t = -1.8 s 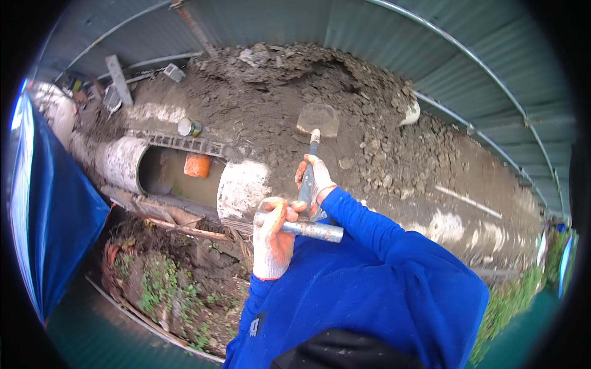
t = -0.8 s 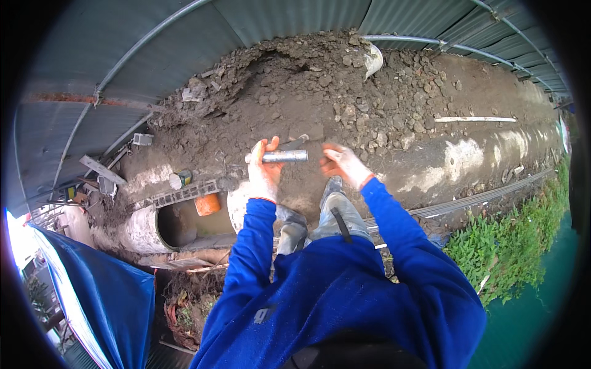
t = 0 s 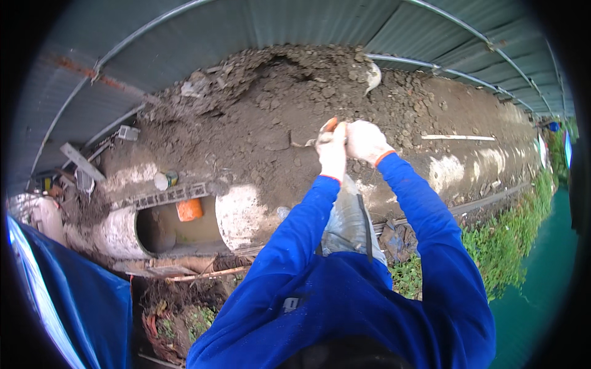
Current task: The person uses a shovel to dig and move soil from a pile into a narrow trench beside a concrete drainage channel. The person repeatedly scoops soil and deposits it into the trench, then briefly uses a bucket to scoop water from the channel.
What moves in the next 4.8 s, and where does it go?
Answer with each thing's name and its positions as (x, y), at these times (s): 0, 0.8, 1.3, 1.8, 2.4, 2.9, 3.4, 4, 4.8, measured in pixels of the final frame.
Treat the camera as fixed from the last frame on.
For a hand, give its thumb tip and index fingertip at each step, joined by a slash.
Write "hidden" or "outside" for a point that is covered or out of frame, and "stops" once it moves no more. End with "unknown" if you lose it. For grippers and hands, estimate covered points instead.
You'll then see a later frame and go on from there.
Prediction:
metal T-handle shovel: (314, 142) (280, 110) (295, 157) (285, 137) (288, 165) (300, 179) (302, 186) (330, 244) (312, 279)
left hand: (342, 126)/(335, 121) (277, 98)/(274, 96) (291, 197)/(288, 191) (272, 148)/(273, 143) (277, 207)/(276, 208) (285, 242)/(290, 246) (293, 252)/(295, 252) (343, 316)/(344, 315) (397, 305)/(398, 304)
right hand: (345, 144)/(351, 139) (290, 116)/(293, 116) (299, 204)/(296, 187) (281, 157)/(281, 149) (282, 208)/(278, 197) (299, 159)/(302, 168) (296, 161)/(298, 163) (310, 210)/(312, 211) (288, 275)/(290, 274)

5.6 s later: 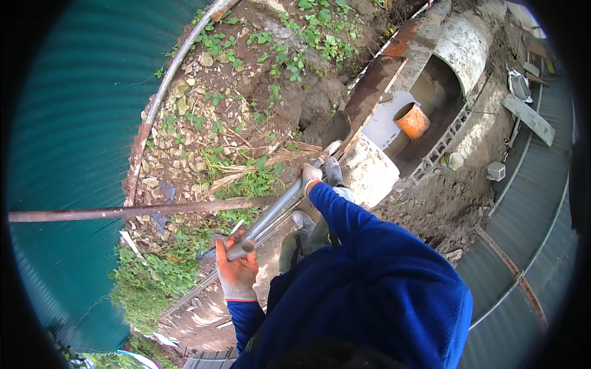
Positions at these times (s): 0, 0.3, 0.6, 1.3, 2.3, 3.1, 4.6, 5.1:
metal T-handle shovel: (291, 194) (289, 220) (277, 246) (315, 286) (340, 325) (359, 313) (401, 309) (412, 309)
left hand: (215, 240)/(229, 243) (212, 269)/(223, 268) (208, 283)/(215, 279) (279, 318)/(286, 313) (340, 319)/(343, 317) (353, 328)/(352, 325) (392, 324)/(392, 324) (406, 329)/(406, 328)
right hand: (304, 165)/(303, 168) (305, 183)/(305, 189) (308, 198)/(305, 205) (342, 256)/(339, 254) (320, 331)/(334, 335) (341, 323)/(346, 325) (384, 321)/(383, 321) (401, 325)/(399, 326)

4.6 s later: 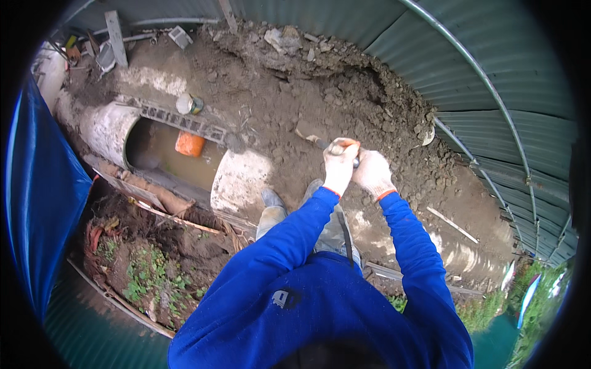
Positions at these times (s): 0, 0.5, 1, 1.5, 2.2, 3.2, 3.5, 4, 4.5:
metal T-handle shovel: (321, 144) (316, 124) (313, 91) (300, 151) (297, 137) (287, 142) (296, 122) (291, 137) (289, 125)
left hand: (353, 147)/(354, 145) (357, 113)/(357, 113) (333, 89)/(334, 87) (292, 187)/(295, 182) (277, 175)/(279, 169) (275, 165)/(275, 160) (301, 134)/(301, 128) (286, 158)/(285, 155) (287, 140)/(286, 137)
right hand: (350, 165)/(356, 158) (348, 132)/(357, 127) (331, 108)/(339, 103) (292, 200)/(301, 192) (276, 186)/(285, 174) (275, 178)/(279, 168) (300, 149)/(301, 140) (290, 170)/(292, 159) (290, 154)/(291, 145)

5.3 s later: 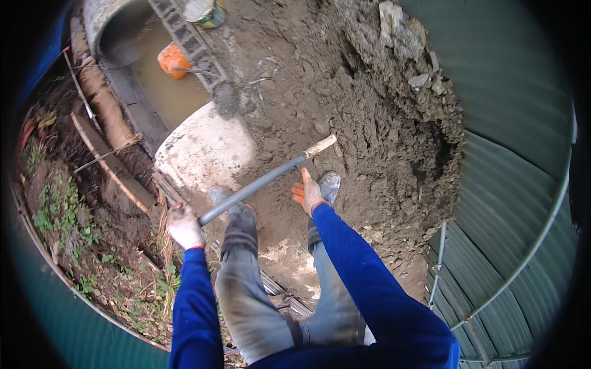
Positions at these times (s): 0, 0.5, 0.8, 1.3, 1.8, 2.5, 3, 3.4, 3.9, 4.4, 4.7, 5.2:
metal T-handle shovel: (271, 177) (276, 184) (276, 219) (286, 284) (259, 331) (207, 338) (132, 302) (153, 327) (169, 355) (180, 355) (213, 364) outside
left hand: (183, 207)/(179, 204) (182, 232)/(181, 232) (193, 274)/(193, 273) (220, 341)/(219, 339) (228, 363)/(227, 361) outside (136, 347)/(134, 343) outside outside outside outside outside
right hand: (304, 169)/(302, 176) (314, 143)/(313, 145) (308, 171)/(309, 175) (317, 213)/(320, 220) (271, 265)/(275, 272) (178, 297)/(181, 301) (135, 267)/(138, 272) (153, 284)/(155, 289) (160, 305)/(163, 311) (180, 289)/(183, 298) (208, 283)/(211, 285) (265, 304)/(259, 313)

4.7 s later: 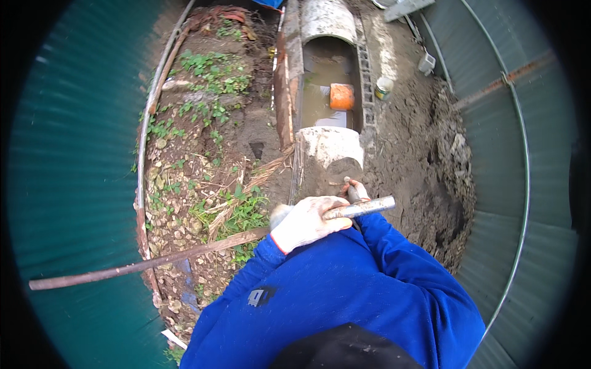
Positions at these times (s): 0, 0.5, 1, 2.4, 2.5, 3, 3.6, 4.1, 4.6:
metal T-handle shovel: (353, 196) (383, 211) (385, 219) (462, 196) (459, 190) (457, 189) (460, 206) (473, 182) (469, 166)
left hand: (350, 224)/(348, 202) (382, 218)/(379, 208) (385, 225)/(388, 210) (465, 185)/(465, 183) (460, 181)/(461, 180) (465, 187)/(467, 187) (472, 207)/(473, 205) (475, 185)/(476, 185) (476, 174)/(478, 176)
right hand: (348, 180)/(350, 181) (385, 196)/(379, 199) (381, 211)/(377, 214) (446, 205)/(455, 203) (441, 195)/(448, 195) (447, 206)/(455, 200) (453, 223)/(462, 218) (462, 202)/(470, 196) (465, 192)/(471, 186)

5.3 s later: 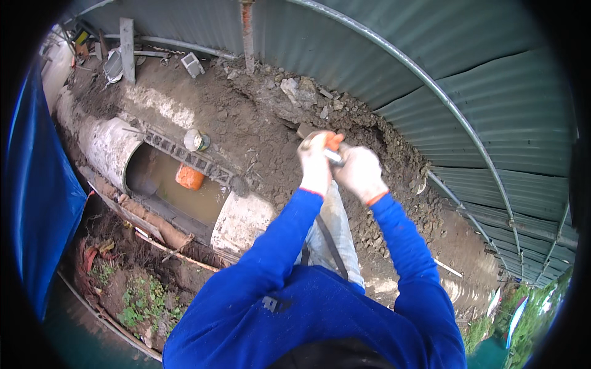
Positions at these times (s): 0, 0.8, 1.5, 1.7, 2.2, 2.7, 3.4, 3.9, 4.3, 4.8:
metal T-handle shovel: (323, 148) (314, 153) (296, 184) (294, 185) (301, 186) (306, 203) (314, 255) (323, 291) (326, 306) (300, 319)
left hand: (324, 133)/(330, 135) (287, 171)/(290, 166) (270, 229)/(274, 230) (259, 238)/(264, 240) (267, 243)/(269, 245) (278, 267)/(278, 267) (279, 318)/(279, 317) (315, 356)/(317, 355) (355, 354)/(356, 354) (372, 346)/(374, 343)
right hand: (335, 162)/(337, 154) (310, 189)/(311, 173) (285, 241)/(275, 223) (292, 185)/(299, 187) (305, 153)/(305, 156) (306, 170)/(308, 172) (318, 205)/(321, 209) (312, 250)/(315, 253) (298, 281)/(301, 283) (273, 313)/(275, 312)

